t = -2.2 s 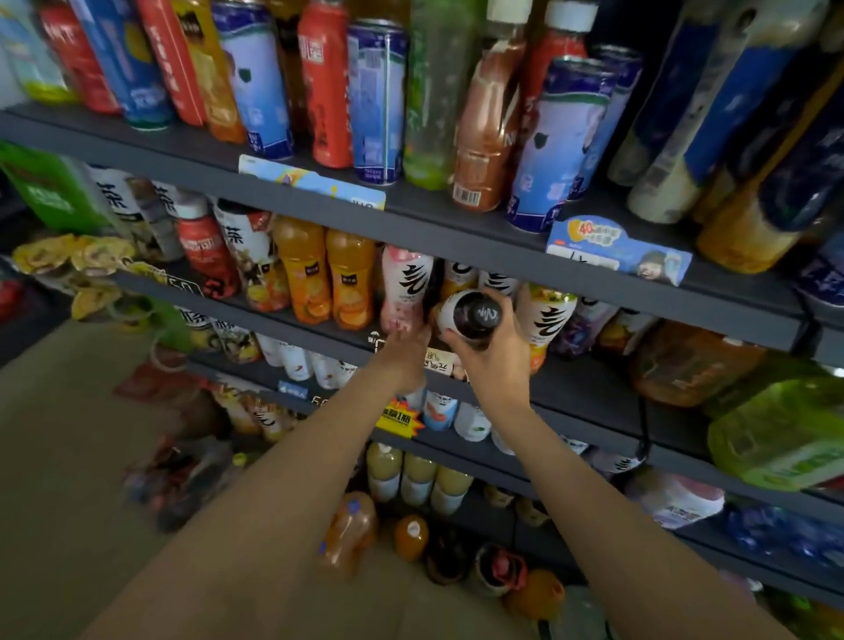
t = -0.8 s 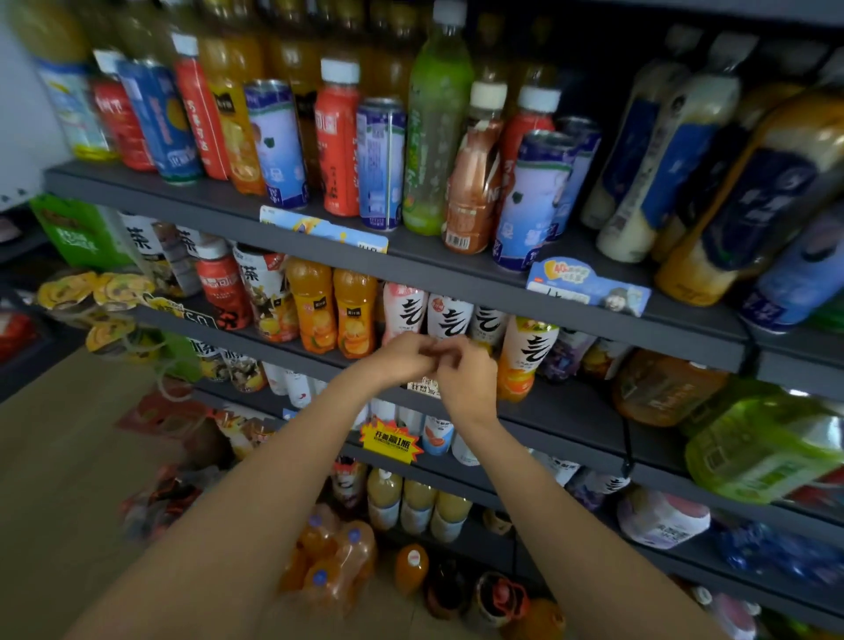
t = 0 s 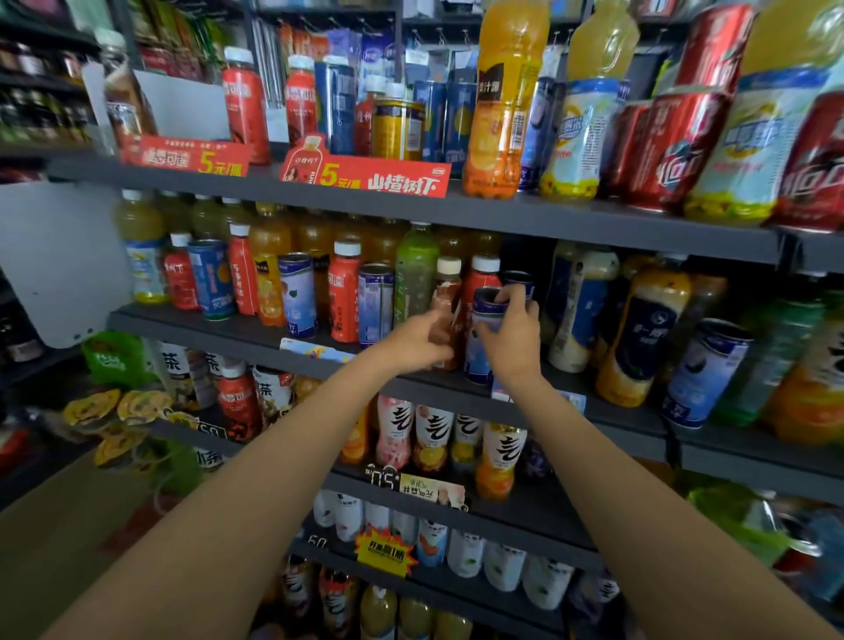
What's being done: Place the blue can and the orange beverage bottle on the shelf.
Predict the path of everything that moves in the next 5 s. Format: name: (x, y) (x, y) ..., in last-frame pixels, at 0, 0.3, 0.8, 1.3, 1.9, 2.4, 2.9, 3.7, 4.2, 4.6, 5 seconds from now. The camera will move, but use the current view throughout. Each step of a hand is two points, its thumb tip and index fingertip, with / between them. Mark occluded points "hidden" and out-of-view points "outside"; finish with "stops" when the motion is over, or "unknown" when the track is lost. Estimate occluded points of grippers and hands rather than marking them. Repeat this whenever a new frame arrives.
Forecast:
light blue and purple can: (485, 333) (474, 309) (553, 124) (560, 130) (559, 133) (566, 137) (557, 115) hidden hidden hidden hidden
orange drink bottle with blue label: (589, 106) (589, 106) (589, 106) (607, 94) (604, 80) outside (678, 43) (161, 306) (148, 343) (95, 277) (104, 255)
left hand: (453, 351)/(455, 314) (463, 350)/(472, 308) (554, 159)/(561, 145) (579, 140)/(543, 152) (581, 144)/(533, 134) (588, 152)/(544, 126) (584, 139)/(587, 125) (159, 283)/(163, 250) (152, 333)/(148, 293) (101, 268)/(73, 237) (107, 246)/(88, 220)
right hand: (478, 323)/(495, 298) (461, 305)/(483, 284) (529, 92)/(598, 6) (617, 60)/(627, 46) (590, 60)/(634, 14) outside (653, 18)/outside (131, 301)/(168, 230) (126, 290)/(152, 279) (170, 239)/(161, 214) (150, 249)/(159, 240)

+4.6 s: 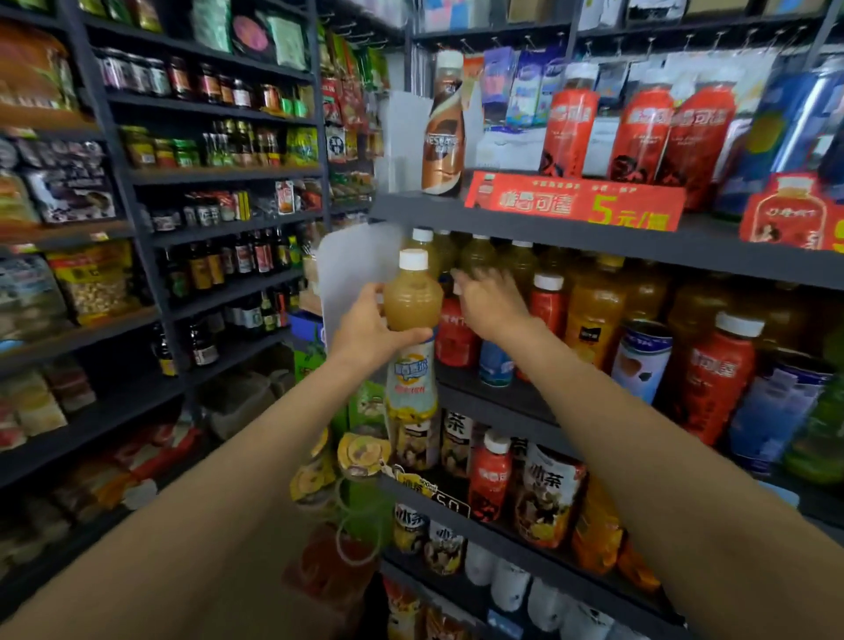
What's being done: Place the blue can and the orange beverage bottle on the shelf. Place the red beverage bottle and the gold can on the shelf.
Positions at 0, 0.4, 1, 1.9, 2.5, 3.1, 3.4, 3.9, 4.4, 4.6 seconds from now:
orange drink bottle with blue label: (411, 337) (398, 304) (438, 304) (453, 299) (447, 304) stops
wide red bottle with white cap: (455, 330) (449, 329) (491, 345) (487, 346) (540, 99) (550, 136) (552, 135) (565, 142) (641, 148) (646, 150)
left hand: (432, 331)/(390, 288) (416, 298)/(385, 264) (454, 301)/(427, 267) (455, 332)/(429, 319) (525, 86)/(514, 53) (527, 145)/(524, 126) (543, 163)/(535, 146) (550, 157)/(558, 142) (630, 165)/(632, 135) (647, 162)/(636, 133)
right hand: (470, 290)/(456, 259) (437, 298)/(439, 286) (478, 307)/(484, 276) (475, 314)/(482, 280) (552, 9)/outside (547, 96)/(562, 73) (545, 164)/(570, 138) (559, 130)/(589, 80) (737, 64)/(701, 45) (743, 87)/(754, 50)

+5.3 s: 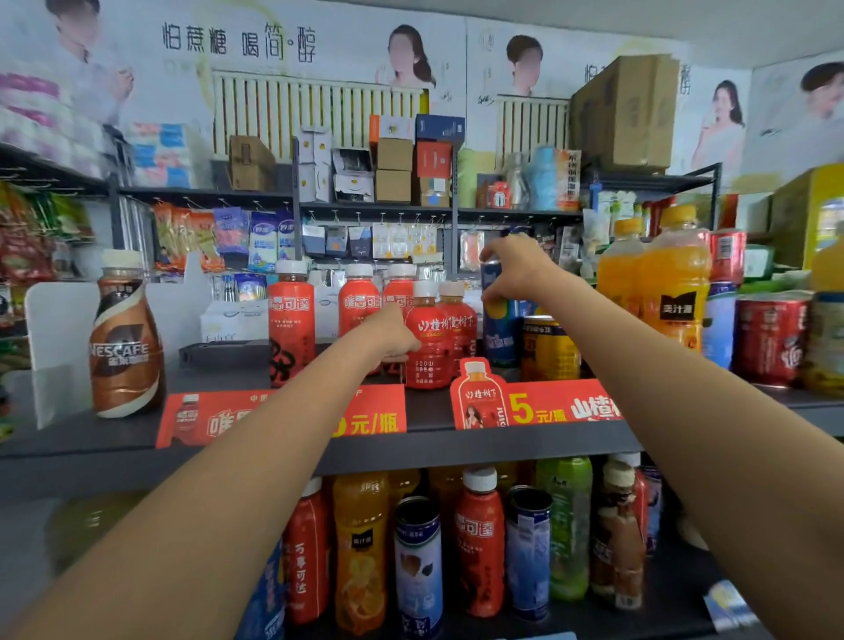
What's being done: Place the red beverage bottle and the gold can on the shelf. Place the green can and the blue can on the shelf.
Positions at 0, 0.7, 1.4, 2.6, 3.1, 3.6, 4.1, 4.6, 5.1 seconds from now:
wide red bottle with white cap: (425, 337) (464, 331) (481, 326) stops
gold can: (550, 347) (550, 345) (554, 309) outside outside outside outside outside outside
left hand: (419, 348)/(409, 322) (473, 346)/(447, 329) (515, 315)/(497, 272) outside outside outside outside outside outside
right hand: (479, 297)/(482, 256) (507, 299)/(498, 283) (513, 300)/(554, 243) outside outside outside outside outside outside

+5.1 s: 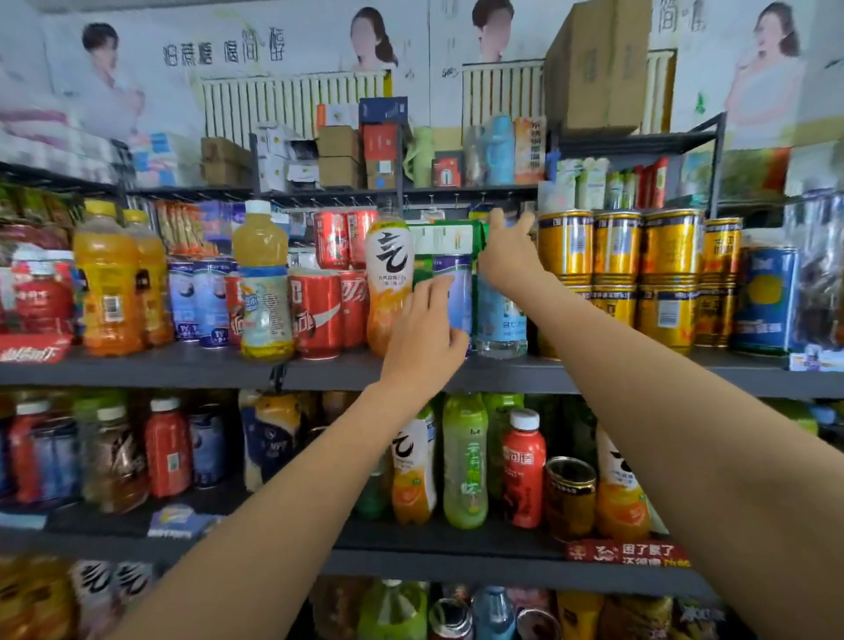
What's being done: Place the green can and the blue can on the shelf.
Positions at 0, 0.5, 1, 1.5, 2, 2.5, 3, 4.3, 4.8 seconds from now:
water bottle with light blue label: (501, 293) (593, 211) outside outside outside outside outside hidden hidden
green can: outside outside outside outside outside outside outside (699, 396) (404, 304)
left hand: (455, 321)/(449, 271) (623, 261)/(548, 237) outside outside outside outside outside (754, 452)/(707, 391) (456, 306)/(404, 288)
right hand: (493, 259)/(494, 218) (608, 132)/(639, 110) outside outside outside outside outside (763, 428)/(758, 351) (468, 267)/(475, 218)

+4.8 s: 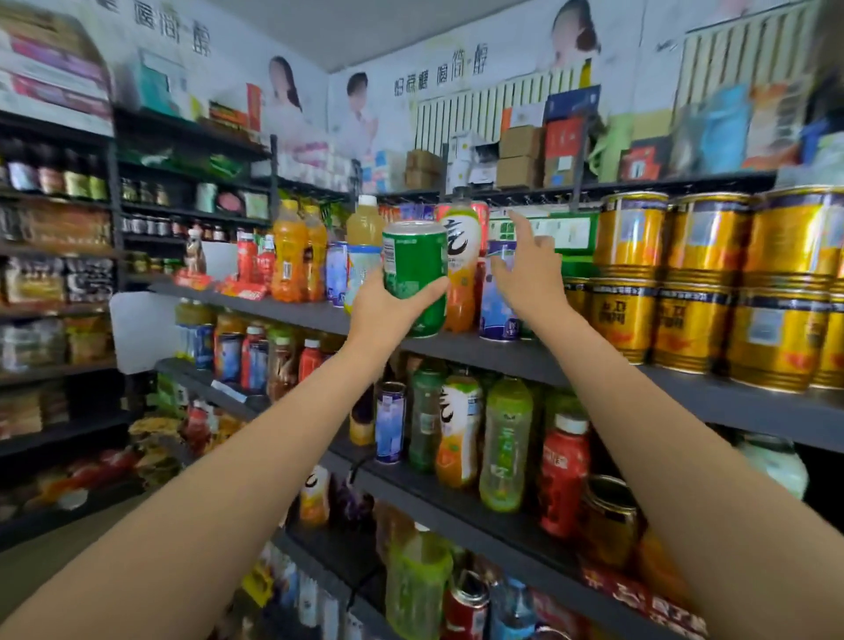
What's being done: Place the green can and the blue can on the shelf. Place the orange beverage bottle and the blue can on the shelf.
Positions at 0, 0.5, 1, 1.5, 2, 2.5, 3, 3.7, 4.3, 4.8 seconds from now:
green can: (415, 277) (449, 287) (488, 298) (506, 298) (506, 301) (506, 301) (506, 301) (506, 301) (506, 301) hidden
light blue and purple can: (498, 293) (490, 288) (542, 286) (533, 293) (432, 261) (281, 257) (299, 270) (300, 265) (296, 268) hidden
orange drink bottle with blue label: (364, 251) (364, 251) (364, 251) (364, 251) (364, 251) (364, 251) (364, 251) (364, 251) (362, 257) (226, 251)
left hand: (446, 281)/(415, 264) (464, 284)/(445, 269) (500, 292)/(479, 287) (513, 306)/(484, 286) (412, 243)/(421, 236) (294, 274)/(291, 254) (304, 282)/(303, 273) (293, 292)/(308, 278) (328, 278)/(339, 260) (214, 265)/(223, 243)
right hand: (493, 252)/(511, 206) (479, 264)/(501, 242) (526, 255)/(556, 219) (510, 264)/(544, 233) (413, 232)/(443, 206) (263, 238)/(283, 218) (293, 265)/(313, 238) (316, 295)/(324, 292) (345, 240)/(368, 188) (198, 235)/(219, 199)

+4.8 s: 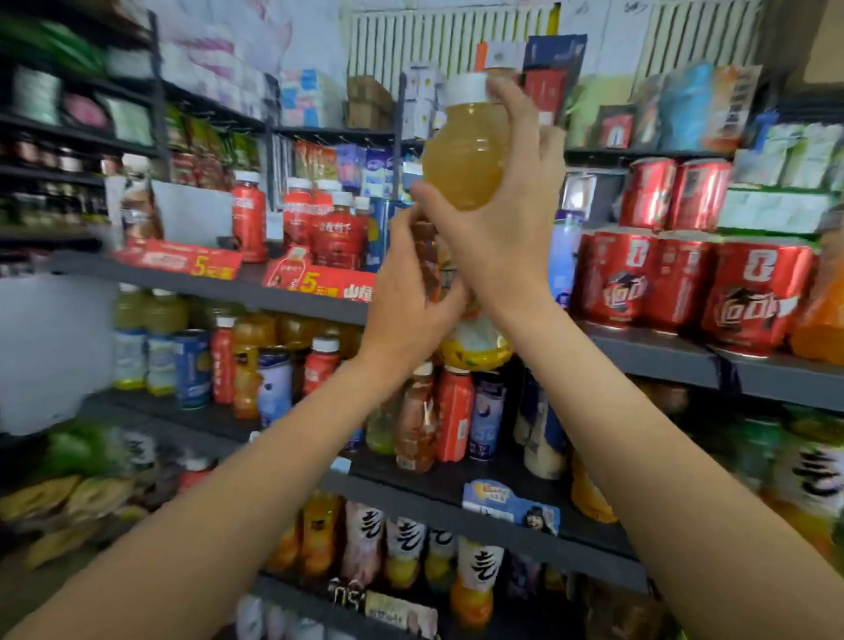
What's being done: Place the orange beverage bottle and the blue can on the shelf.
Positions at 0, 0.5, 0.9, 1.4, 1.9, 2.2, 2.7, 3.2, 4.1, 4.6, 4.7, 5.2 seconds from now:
orange drink bottle with blue label: (471, 222) (117, 360) (174, 391) (176, 356) (160, 350) (172, 345) (168, 337) stops
blue can with yellow circle: (193, 368) (169, 368) (150, 368) (182, 372) (119, 368) (132, 374) (130, 378) (290, 246) (363, 227) stops
left hand: (472, 256)/(439, 200) (126, 393)/(100, 341) (142, 390)/(148, 349) (186, 353)/(176, 328) (119, 353)/(122, 321) (128, 360)/(132, 327) (113, 349)/(132, 320) (243, 208)/(248, 173) (235, 246)/(253, 239) (157, 363)/(177, 351) (154, 365)/(167, 339) (155, 377)/(178, 341)
right hand: (416, 177)/(491, 93) (57, 338)/(136, 273) (140, 358)/(203, 329) (154, 340)/(206, 314) (144, 332)/(191, 307) (163, 377)/(190, 346) (121, 333)/(121, 353) (219, 254)/(291, 207) (315, 220)/(363, 188) (200, 368)/(203, 326) (193, 354)/(202, 313) (187, 328)/(206, 302)

